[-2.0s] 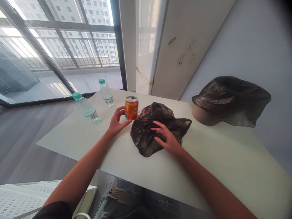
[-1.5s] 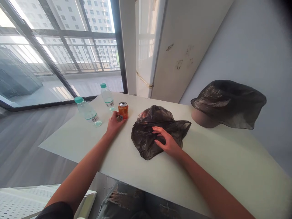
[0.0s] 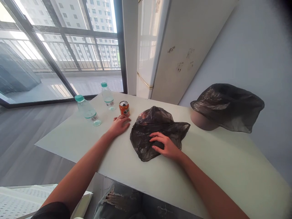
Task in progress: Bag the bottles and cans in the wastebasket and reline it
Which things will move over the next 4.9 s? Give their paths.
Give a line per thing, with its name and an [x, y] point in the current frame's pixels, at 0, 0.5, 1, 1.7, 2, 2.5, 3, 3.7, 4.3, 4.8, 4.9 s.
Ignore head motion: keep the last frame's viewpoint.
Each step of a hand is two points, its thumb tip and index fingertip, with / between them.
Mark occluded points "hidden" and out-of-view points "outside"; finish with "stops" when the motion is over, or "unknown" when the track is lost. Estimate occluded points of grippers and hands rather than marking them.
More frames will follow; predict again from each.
orange soda can: hidden hidden hidden hidden hidden hidden hidden [148, 140] [144, 142] [125, 123] [120, 122]
black plastic bag: [156, 131] [158, 130] [156, 126] [160, 131] [160, 132] [162, 132] [159, 129] [164, 137] stops
left hand: [129, 124]/[131, 121] [143, 141]/[145, 136] [131, 122]/[132, 123] [141, 134]/[142, 137] [142, 134]/[142, 137] [144, 142]/[144, 146] [141, 128]/[141, 130] [138, 143]/[148, 133] [140, 152]/[150, 136] [126, 131]/[126, 118] [123, 129]/[120, 119]
right hand: [153, 147]/[150, 143] [157, 147]/[152, 143] [163, 135]/[159, 130] [156, 136]/[157, 129] [155, 137]/[157, 129] [156, 135]/[157, 130] unknown

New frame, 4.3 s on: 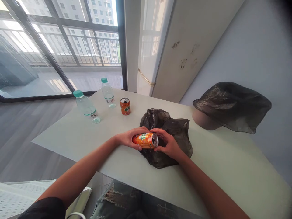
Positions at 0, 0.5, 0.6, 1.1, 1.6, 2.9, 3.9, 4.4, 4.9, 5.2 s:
orange soda can: [146, 141] [126, 121] [121, 119] stops
black plastic bag: [165, 135] [165, 135] [165, 135] [165, 135] [170, 141] [176, 132] [191, 136] [174, 134] [181, 144] [196, 133]
left hand: [141, 151]/[151, 135] [127, 129]/[127, 116] [124, 127]/[121, 116] [122, 130]/[118, 117] [103, 126]/[97, 123] [156, 120]/[152, 111] [170, 137]/[173, 128] [169, 132]/[167, 134] [168, 137]/[170, 137] [156, 128]/[162, 125]
right hand: [153, 150]/[153, 131] [158, 141]/[153, 138] [158, 140]/[154, 138] [158, 140]/[154, 138] [159, 140]/[158, 141] [189, 126]/[188, 126] [169, 134]/[164, 133] [168, 150]/[173, 140] unknown

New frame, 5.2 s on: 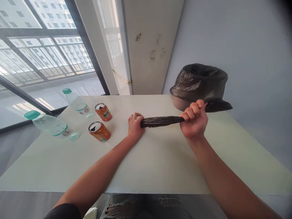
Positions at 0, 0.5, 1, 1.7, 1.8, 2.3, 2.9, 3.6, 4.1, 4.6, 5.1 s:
black plastic bag: [176, 120] [159, 124] [165, 122] [157, 124] [157, 124] [156, 120] [158, 124] [151, 130] [151, 131] [151, 129] [153, 122]
left hand: [141, 126]/[145, 121] [155, 134]/[155, 129] [156, 128]/[154, 131] [150, 136]/[151, 133] [150, 136]/[153, 133] [148, 131]/[147, 129] [152, 138]/[153, 136] [151, 124]/[152, 134] [155, 131]/[153, 135] [155, 128]/[154, 133] [151, 122]/[151, 123]
right hand: [205, 100]/[201, 110] [166, 115]/[163, 123] [173, 111]/[174, 113] [165, 110]/[165, 110] [164, 109]/[162, 112] [164, 112]/[162, 111] [158, 115]/[156, 120] [154, 124]/[151, 127] [153, 126]/[148, 125] [152, 121]/[150, 121] [154, 119]/[154, 121]

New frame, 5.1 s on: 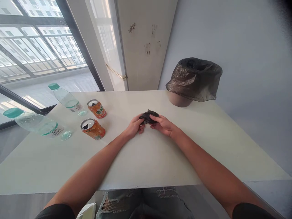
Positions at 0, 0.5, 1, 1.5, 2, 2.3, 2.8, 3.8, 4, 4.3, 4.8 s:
black plastic bag: [149, 117] [147, 121] [147, 120] [146, 123] [147, 123] [148, 123] [147, 117] [147, 122] [146, 121] [146, 120] [144, 126]
left hand: [147, 118]/[146, 119] [144, 114]/[142, 123] [144, 114]/[142, 124] [147, 116]/[142, 126] [147, 118]/[145, 127] [147, 118]/[145, 127] [140, 113]/[142, 119] [140, 125]/[143, 123] [140, 124]/[142, 123] [139, 125]/[141, 123] [143, 126]/[144, 127]
right hand: [149, 115]/[149, 117] [147, 114]/[149, 121] [149, 112]/[151, 119] [148, 115]/[150, 123] [149, 116]/[149, 123] [149, 116]/[149, 123] [151, 110]/[153, 115] [145, 118]/[146, 120] [146, 116]/[147, 119] [149, 119]/[147, 115] [147, 124]/[141, 120]

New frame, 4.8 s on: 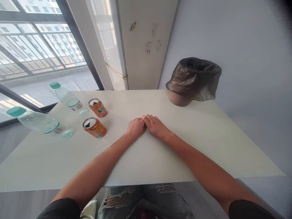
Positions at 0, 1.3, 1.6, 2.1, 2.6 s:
black plastic bag: [145, 125] [249, 143] [249, 143] [249, 143] hidden
left hand: [143, 125]/[144, 126] [147, 123]/[143, 126] [148, 124]/[142, 128] [146, 122]/[135, 125] [148, 123]/[136, 125]
right hand: [148, 123]/[142, 119] [259, 131]/[260, 129] [256, 132]/[256, 128] [202, 91]/[207, 80] [188, 75]/[188, 77]

